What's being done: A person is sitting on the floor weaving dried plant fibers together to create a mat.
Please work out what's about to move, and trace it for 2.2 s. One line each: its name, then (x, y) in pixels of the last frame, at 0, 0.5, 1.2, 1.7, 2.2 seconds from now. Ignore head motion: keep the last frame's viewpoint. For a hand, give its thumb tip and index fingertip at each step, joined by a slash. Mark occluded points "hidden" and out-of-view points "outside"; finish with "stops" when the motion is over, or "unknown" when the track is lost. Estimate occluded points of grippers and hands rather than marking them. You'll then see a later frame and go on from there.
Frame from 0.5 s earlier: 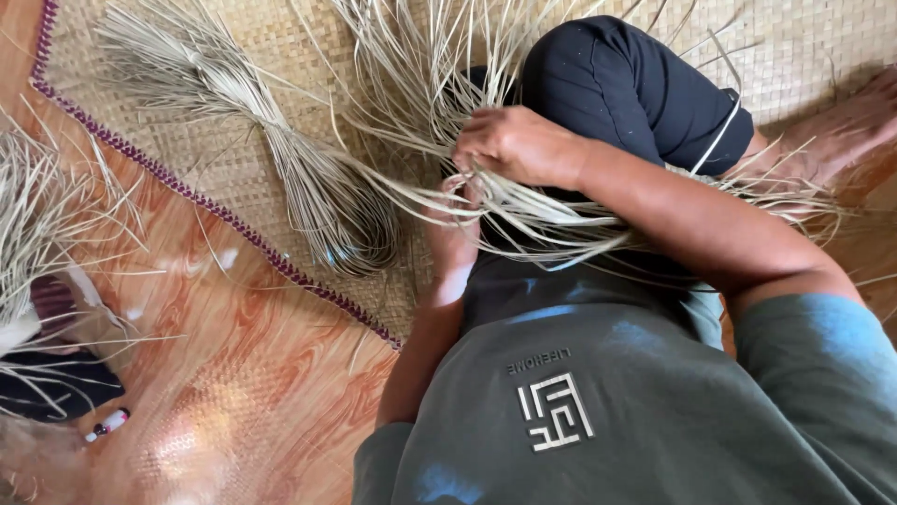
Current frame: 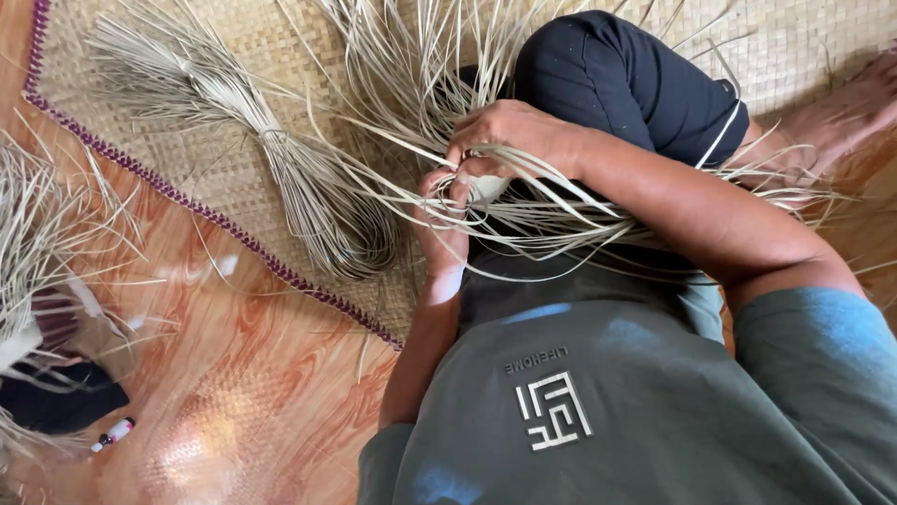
left hand: (468, 185)/(459, 173) (466, 176)/(458, 163) (477, 177)/(470, 163) (488, 172)/(488, 171) (479, 171)/(473, 166)
right hand: (475, 172)/(460, 169) (452, 153)/(432, 161) (462, 157)/(460, 163) (489, 198)/(492, 194) (485, 163)/(484, 162)

